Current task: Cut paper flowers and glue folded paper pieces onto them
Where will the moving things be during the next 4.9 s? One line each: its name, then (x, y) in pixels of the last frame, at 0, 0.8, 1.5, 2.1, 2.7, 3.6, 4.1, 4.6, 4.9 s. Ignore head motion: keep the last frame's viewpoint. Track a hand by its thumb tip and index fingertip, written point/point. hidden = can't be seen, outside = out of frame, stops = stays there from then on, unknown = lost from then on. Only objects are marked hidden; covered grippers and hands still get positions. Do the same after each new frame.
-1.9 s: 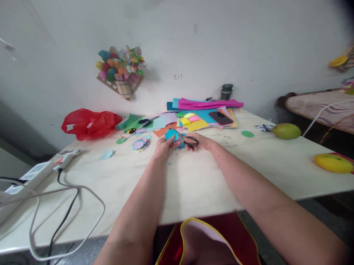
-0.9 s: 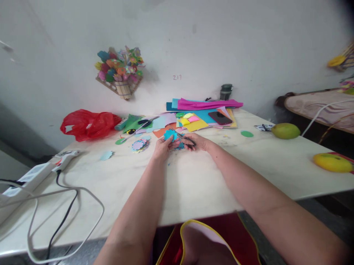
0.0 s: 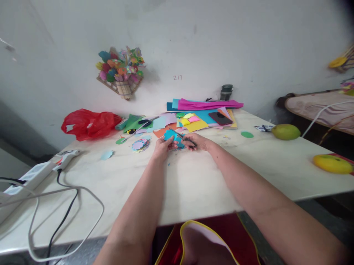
left hand: (176, 137)/(173, 139) (175, 138)/(171, 142) (176, 139)/(171, 143) (175, 139)/(170, 144) (175, 139)/(169, 145) (168, 135)/(170, 139) (173, 139)/(171, 140) stops

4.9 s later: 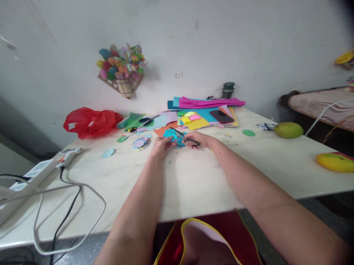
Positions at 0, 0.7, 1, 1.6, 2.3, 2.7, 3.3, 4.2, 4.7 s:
blue paper flower: (171, 135) (174, 138) (175, 138) (176, 138) (178, 141) (178, 143) (176, 138) (170, 134) (169, 134)
black-handled scissors: (185, 138) (184, 137) (184, 136) (183, 136) (185, 132) (185, 132) (185, 130) (185, 134) (184, 136)
left hand: (173, 137)/(172, 138) (175, 136)/(175, 137) (175, 137)/(174, 138) (175, 137)/(172, 140) (178, 140)/(173, 142) (180, 141)/(176, 143) (180, 139)/(178, 138) (174, 135)/(173, 135) (173, 135)/(171, 134)
right hand: (183, 145)/(184, 144) (183, 144)/(183, 143) (182, 144)/(183, 142) (181, 143)/(183, 141) (182, 138)/(183, 132) (182, 137)/(181, 130) (182, 136)/(183, 129) (181, 137)/(185, 140) (180, 143)/(183, 143)

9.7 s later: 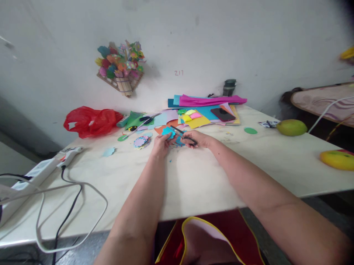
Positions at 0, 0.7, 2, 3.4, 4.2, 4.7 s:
blue paper flower: (169, 132) (169, 131) (171, 133) (174, 134) stops
right hand: (179, 143)/(183, 142) (180, 143)/(182, 142) (180, 140)/(182, 140) (180, 140)/(182, 140) (179, 140)/(181, 141) (181, 135)/(183, 134)

